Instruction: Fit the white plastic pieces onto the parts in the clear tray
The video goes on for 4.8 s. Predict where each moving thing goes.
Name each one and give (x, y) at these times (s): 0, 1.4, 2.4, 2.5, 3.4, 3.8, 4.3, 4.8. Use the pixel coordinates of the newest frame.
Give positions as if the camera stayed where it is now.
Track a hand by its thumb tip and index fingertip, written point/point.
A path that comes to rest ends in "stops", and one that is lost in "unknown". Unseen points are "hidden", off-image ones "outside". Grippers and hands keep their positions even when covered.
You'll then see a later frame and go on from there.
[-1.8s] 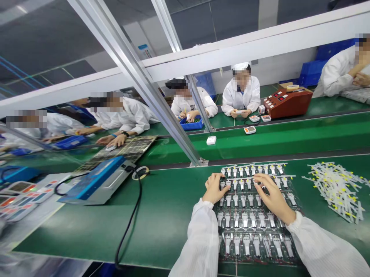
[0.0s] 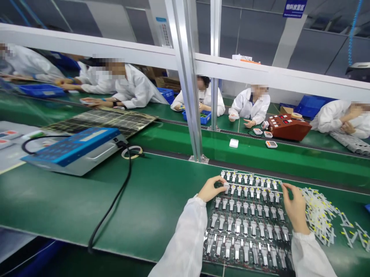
white T-shaped part: (226, 187) (236, 192) (222, 185) (221, 186) (212, 188) (209, 186) stops
left hand: (227, 188)/(225, 184) (239, 196)/(238, 192) (222, 185)/(222, 182) (223, 185)/(222, 182) (207, 192)/(213, 181) (210, 184)/(213, 179) stops
right hand: (282, 189)/(280, 186) (241, 194)/(238, 192) (281, 227)/(277, 219) (287, 233)/(284, 225) (286, 241)/(282, 232) (280, 239)/(277, 231) stops

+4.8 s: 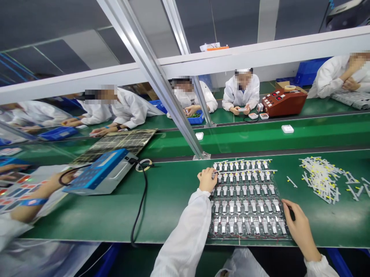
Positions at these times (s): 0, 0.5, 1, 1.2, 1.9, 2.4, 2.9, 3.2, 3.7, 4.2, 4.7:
white plastic strip with yellow tab: (292, 182) (292, 182) (292, 182) (292, 182) (292, 182) (292, 182) (291, 182) (291, 180) (287, 181) (285, 177) (277, 184)
left hand: (215, 174)/(217, 172) (215, 174)/(217, 173) (215, 172)/(216, 174) (215, 173)/(216, 173) (214, 177)/(216, 171) (246, 184)/(250, 177) (271, 191)/(269, 187) (274, 194)/(270, 187) (272, 192)/(270, 186) (274, 194)/(271, 188) (274, 192)/(272, 185)
right hand: (285, 208)/(282, 202) (285, 208)/(282, 202) (285, 208)/(282, 202) (285, 208)/(282, 202) (284, 208)/(281, 202) (282, 208)/(279, 203) (289, 181)/(289, 177) (289, 182)/(288, 178) (288, 183)/(285, 183) (285, 184)/(282, 177) (279, 186)/(275, 179)

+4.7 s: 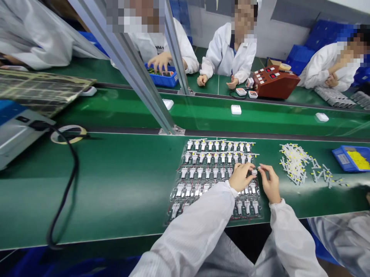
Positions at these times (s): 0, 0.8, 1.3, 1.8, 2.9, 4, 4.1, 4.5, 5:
white plastic strip with yellow tab: hidden hidden hidden hidden hidden (284, 165) (285, 164) (276, 166) (267, 166)
left hand: (256, 176)/(255, 169) (255, 175)/(256, 173) (255, 174)/(255, 172) (253, 174)/(253, 166) (246, 177)/(244, 170) (247, 176)/(246, 174) (248, 176)/(246, 174) (249, 176)/(247, 173) (251, 175)/(250, 166)
right hand: (262, 171)/(259, 164) (261, 170)/(257, 170) (260, 171)/(255, 170) (260, 173)/(253, 171) (255, 174)/(252, 168) (286, 169)/(287, 170) (286, 169)/(286, 170) (275, 170)/(274, 169) (269, 169)/(266, 165)

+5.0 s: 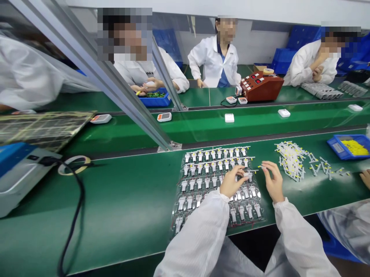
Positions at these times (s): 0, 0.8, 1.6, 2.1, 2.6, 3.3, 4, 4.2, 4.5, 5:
white plastic strip with yellow tab: (262, 167) (245, 169) (245, 171) (242, 171) (243, 171) (243, 171) hidden hidden hidden hidden
white plastic strip with yellow tab: hidden hidden hidden hidden hidden (283, 163) (250, 170) (243, 170) (240, 170) (240, 171)
left hand: (248, 178)/(246, 169) (247, 179)/(245, 168) (246, 177)/(245, 168) (236, 178)/(238, 171) (237, 182)/(235, 176) (239, 183)/(236, 177) (241, 180)/(238, 176) stops
right hand: (264, 170)/(261, 165) (251, 174)/(244, 168) (249, 175)/(242, 170) (247, 174)/(242, 173) (257, 172)/(253, 170) (280, 165)/(283, 164) (259, 170)/(255, 166) (247, 172)/(245, 168) (243, 172)/(240, 170) (243, 172)/(240, 171)

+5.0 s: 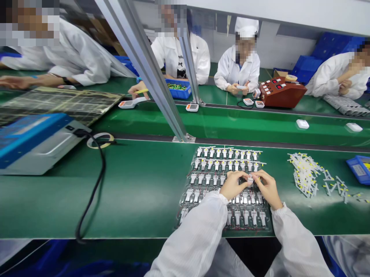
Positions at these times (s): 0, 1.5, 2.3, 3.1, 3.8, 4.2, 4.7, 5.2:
left hand: (251, 184)/(251, 178) (250, 181)/(248, 172) (248, 180)/(246, 173) (241, 175)/(243, 173) (238, 185)/(237, 178) stops
right hand: (254, 177)/(251, 176) (254, 176)/(251, 175) (252, 177)/(249, 176) (249, 176)/(245, 175) (252, 178)/(250, 173) (297, 184)/(295, 181) (301, 187)/(302, 184) (304, 188)/(304, 187)

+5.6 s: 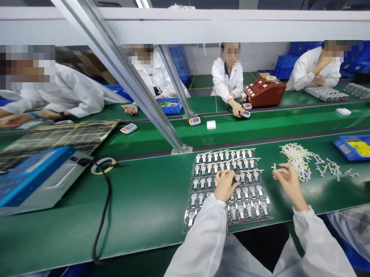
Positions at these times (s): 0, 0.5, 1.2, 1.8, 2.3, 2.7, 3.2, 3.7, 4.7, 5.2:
white plastic strip with yellow tab: (275, 170) (246, 174) (246, 176) (246, 177) (246, 177) (247, 177) (246, 176) (246, 177) (237, 173) (236, 173)
white T-shaped part: (236, 179) (242, 178) (244, 179) (245, 180) (245, 180) (246, 180) (245, 179) (245, 181) (236, 177) (236, 178)
left hand: (239, 183)/(236, 179) (241, 182)/(239, 179) (246, 183)/(245, 183) (246, 182)/(246, 183) (246, 182)/(248, 184) (245, 182)/(249, 184) (246, 181)/(248, 181) (245, 183)/(245, 181) (237, 177)/(236, 176) (230, 181)/(229, 175)
right hand: (275, 172)/(278, 168) (249, 175)/(246, 172) (248, 177)/(249, 174) (251, 177)/(252, 176) (250, 177)/(252, 175) (250, 177)/(252, 175) (251, 174)/(251, 172) (249, 179)/(246, 180) (257, 169)/(255, 169) (282, 177)/(281, 177)

